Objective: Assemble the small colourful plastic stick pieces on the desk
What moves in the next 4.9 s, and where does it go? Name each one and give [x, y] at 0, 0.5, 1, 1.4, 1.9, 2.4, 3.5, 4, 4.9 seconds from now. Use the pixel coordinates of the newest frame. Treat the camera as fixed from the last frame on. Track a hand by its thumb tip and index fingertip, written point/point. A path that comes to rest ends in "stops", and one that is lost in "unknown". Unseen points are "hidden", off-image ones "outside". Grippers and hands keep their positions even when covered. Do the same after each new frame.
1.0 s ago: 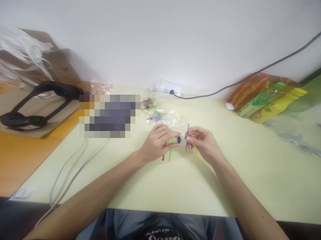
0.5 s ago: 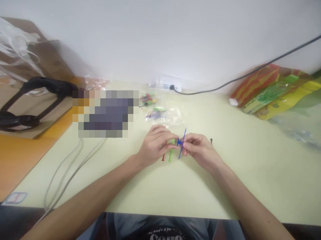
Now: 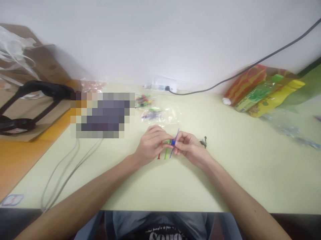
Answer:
blue plastic stick: [175, 143] [180, 146] [176, 151] [177, 161] stops
yellow plastic stick: [194, 150] [194, 150] [194, 150] [194, 150] [194, 150] [193, 147] [182, 145] [178, 154] [188, 170]
small yellow connector: hidden [189, 143] [189, 143] [188, 144] [181, 153] [179, 146] [178, 145] [178, 147] hidden
left hand: [174, 146]/[173, 141] [178, 147]/[177, 143] [175, 150]/[173, 145] [178, 151]/[180, 140] [180, 155]/[185, 152] [177, 150]/[182, 144] [177, 149]/[179, 143] [177, 150]/[179, 145] [182, 151]/[186, 148]
right hand: [173, 144]/[177, 145] [198, 134]/[202, 136] [189, 147]/[187, 144] [189, 146]/[187, 145] [183, 159]/[181, 145] [194, 149]/[195, 152] [184, 144]/[183, 143] [179, 148]/[181, 146] [195, 132]/[197, 134]

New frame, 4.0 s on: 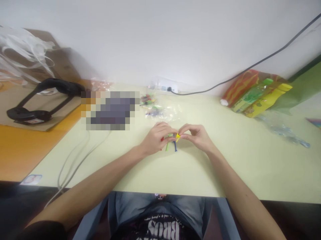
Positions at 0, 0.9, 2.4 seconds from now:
yellow plastic stick: [178, 138] [185, 146] [185, 146]
small black connector: [200, 138] [200, 138] [184, 137]
left hand: [177, 139]/[178, 135] [181, 141]/[185, 139] [183, 145]/[189, 141]
right hand: [179, 137]/[180, 136] [193, 124]/[195, 127] [180, 148]/[182, 145]

